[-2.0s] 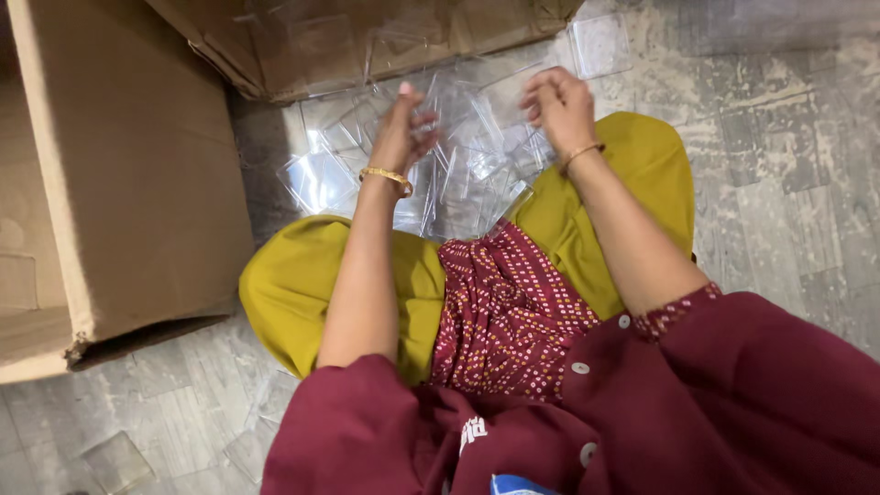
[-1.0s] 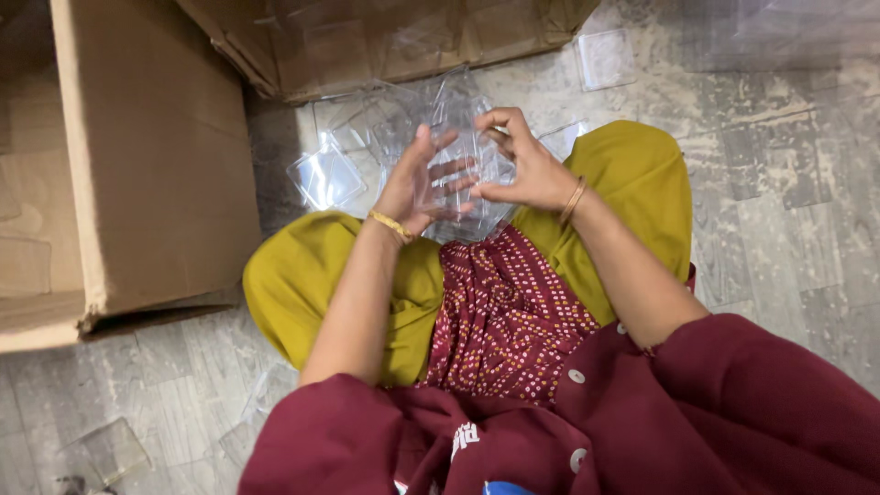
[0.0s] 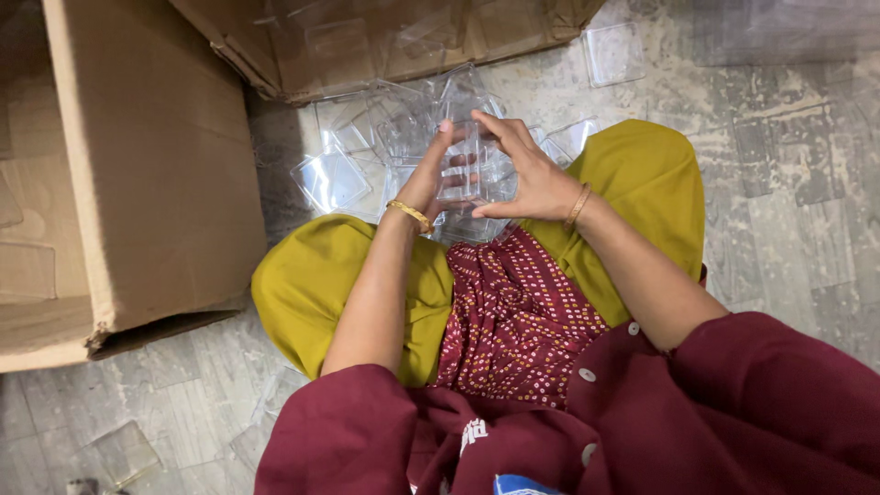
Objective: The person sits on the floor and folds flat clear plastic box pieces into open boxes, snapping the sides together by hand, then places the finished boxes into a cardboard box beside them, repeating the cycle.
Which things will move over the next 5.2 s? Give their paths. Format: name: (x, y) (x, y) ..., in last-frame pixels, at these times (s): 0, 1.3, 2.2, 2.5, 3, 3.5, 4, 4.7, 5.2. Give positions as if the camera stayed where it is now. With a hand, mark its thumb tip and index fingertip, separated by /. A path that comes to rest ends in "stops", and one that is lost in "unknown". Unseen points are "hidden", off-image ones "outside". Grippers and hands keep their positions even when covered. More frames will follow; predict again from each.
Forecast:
clear plastic box: (467, 165) (736, 153) stops
clear plastic box: hidden (441, 139) (442, 127) (441, 132) (474, 139) (476, 143) (540, 132) (765, 144) (760, 153)
clear square plastic lid: (613, 54) (613, 54) (601, 50) (573, 74) hidden hidden hidden hidden hidden
left hand: (442, 126)/(468, 135) (403, 127)/(415, 127) (426, 123)/(421, 105) (407, 113)/(430, 100) (444, 122)/(465, 108) (451, 123)/(470, 108) (439, 133)/(458, 113) (395, 116)/(414, 111) (394, 116)/(416, 112)
right hand: (477, 217)/(476, 113) (598, 65)/(599, 23) (573, 67)/(616, 24) (541, 109)/(587, 22) (484, 191)/(492, 71) (488, 199)/(494, 87) (520, 188)/(559, 90) (715, 129)/(814, 125) (780, 119)/(772, 138)

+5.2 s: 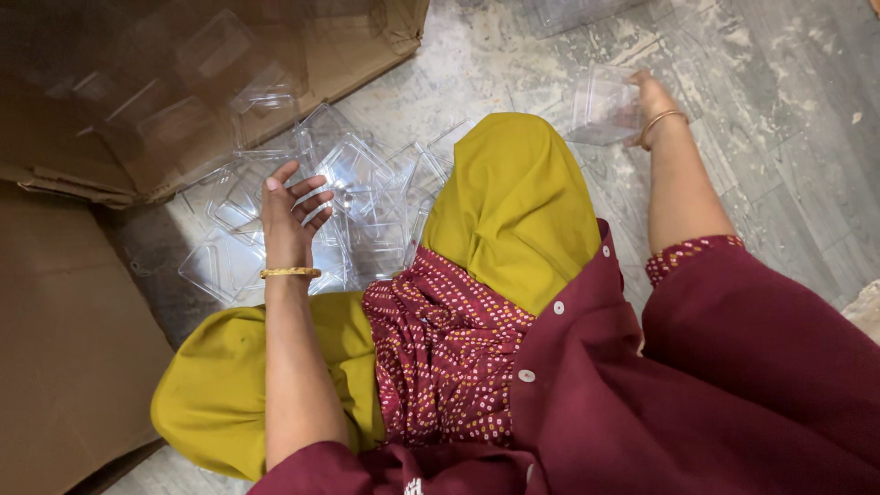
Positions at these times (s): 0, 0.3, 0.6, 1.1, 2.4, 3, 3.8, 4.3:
clear plastic box: (597, 110) (579, 99) (569, 99) stops
clear plastic box: (619, 102) (603, 89) (595, 82) stops
clear plastic box: hidden hidden hidden hidden hidden (195, 206) (268, 182) (357, 194)
left hand: (268, 179)/(294, 166) (269, 181)/(295, 169) (270, 181)/(298, 172) (271, 180)/(300, 172) (283, 171)/(299, 158) (197, 190)/(178, 205) (199, 183)/(235, 145) (317, 168)/(359, 152)
right hand: (628, 64)/(630, 81) (601, 58)/(606, 72) (575, 63)/(624, 8) (568, 113)/(615, 29) (277, 82)/(253, 50) (276, 154)/(256, 114) (371, 157)/(344, 47) (393, 236)/(345, 138)

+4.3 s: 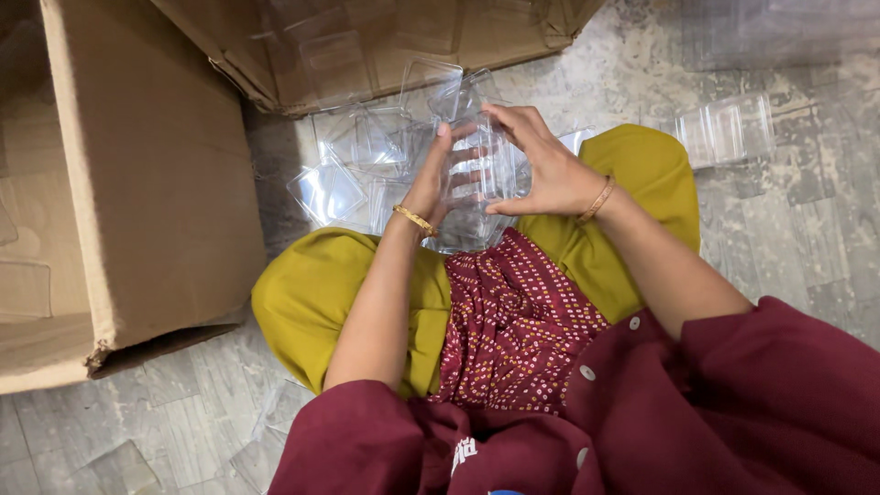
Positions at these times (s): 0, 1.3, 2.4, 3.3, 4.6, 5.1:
clear plastic box: (477, 162) (792, 117) (785, 114) stops
clear plastic box: hidden hidden (376, 125) (472, 167) (537, 140) (806, 109)
left hand: (442, 128)/(475, 128) (364, 85)/(358, 54) (334, 109)/(372, 96) (435, 132)/(481, 137) (438, 135)/(466, 129) (410, 131)/(427, 131)
right hand: (491, 213)/(485, 107) (728, 147)/(821, 93) (620, 115)/(644, 74) (495, 200)/(507, 145) (526, 197)/(567, 100) (744, 134)/(833, 89)

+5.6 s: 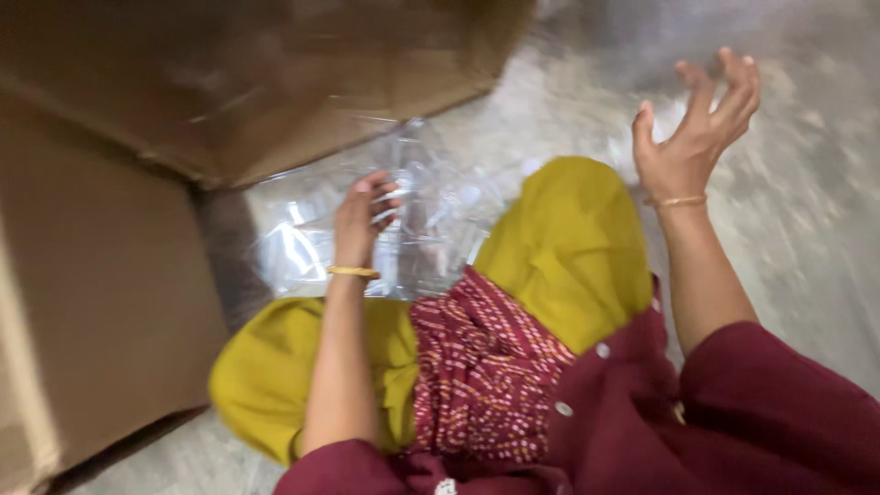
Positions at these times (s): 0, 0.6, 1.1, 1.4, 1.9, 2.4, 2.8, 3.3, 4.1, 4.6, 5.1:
clear plastic box: hidden (451, 5) (378, 155) (349, 177) (339, 189) (405, 188) (406, 199) (420, 202) (416, 207) stops
left hand: (361, 182)/(381, 175) (371, 171)/(387, 165) (374, 168)/(343, 142) (341, 166)/(332, 156) (332, 180)/(323, 171) (364, 184)/(389, 180) (365, 187)/(388, 170) (388, 184)/(414, 172) (384, 189)/(412, 175) (391, 191)/(417, 178) (391, 191)/(423, 179)
right hand: (647, 123)/(676, 80) (454, 42)/outside (411, 152)/(391, 135) (421, 185)/(410, 148) (436, 253)/(425, 216) (454, 158)/(442, 139) (433, 243)/(434, 159) (436, 247)/(429, 144) (431, 264)/(420, 162) stops

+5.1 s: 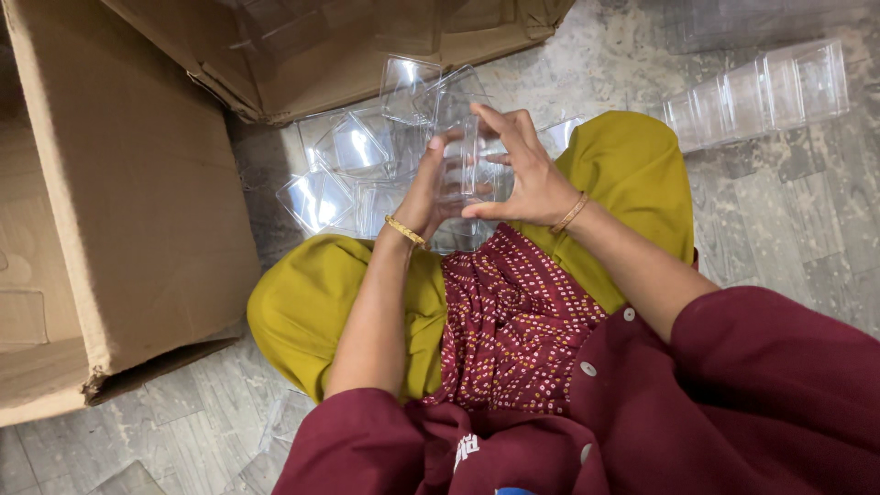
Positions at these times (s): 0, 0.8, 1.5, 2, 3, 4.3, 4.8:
clear plastic box: (461, 162) (470, 157) (472, 159) (561, 108) (858, 61) hidden (805, 79)
clear plastic box: hidden hidden hidden hidden hidden (420, 114) (372, 130)
left hand: (434, 138)/(463, 131) (430, 130)/(458, 124) (439, 135)/(465, 130) (418, 127)/(439, 118) (391, 124)/(395, 118) (420, 112)/(395, 93) (331, 123)/(336, 102)
right hand: (466, 216)/(474, 107) (491, 211)/(486, 103) (483, 217)/(483, 104) (541, 164)/(589, 65) (787, 86)/outside (451, 166)/(450, 135) (460, 148)/(463, 108)

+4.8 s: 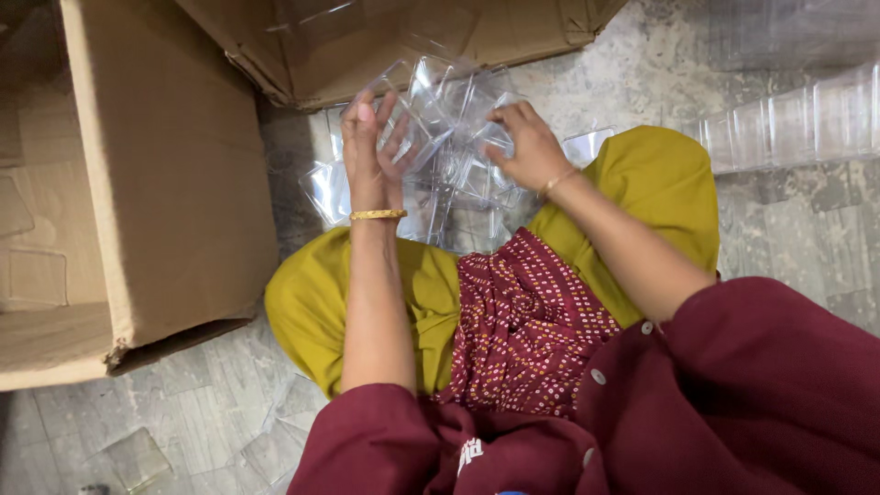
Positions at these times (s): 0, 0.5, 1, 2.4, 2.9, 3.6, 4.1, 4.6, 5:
clear plastic box: (401, 124) (399, 132) (469, 159) (489, 173) outside outside hidden hidden hidden
clear square plastic piece: hidden hidden (565, 96) (565, 96) (565, 96) (565, 96) (554, 70) (484, 144) (493, 133)
left hand: (362, 114)/(367, 92) (345, 122)/(366, 78) (409, 126)/(454, 107) (464, 141)/(494, 133) (419, 123)/(427, 117) (425, 121)/(436, 118) (455, 123)/(442, 102) (463, 132)/(428, 97) (512, 162)/(487, 116)
right hand: (485, 149)/(493, 108) (511, 200)/(503, 148) (498, 146)/(500, 116) (494, 230)/(501, 122) outside (799, 88)/(864, 48) (570, 88)/(559, 92) (494, 165)/(493, 136) (498, 158)/(514, 115)

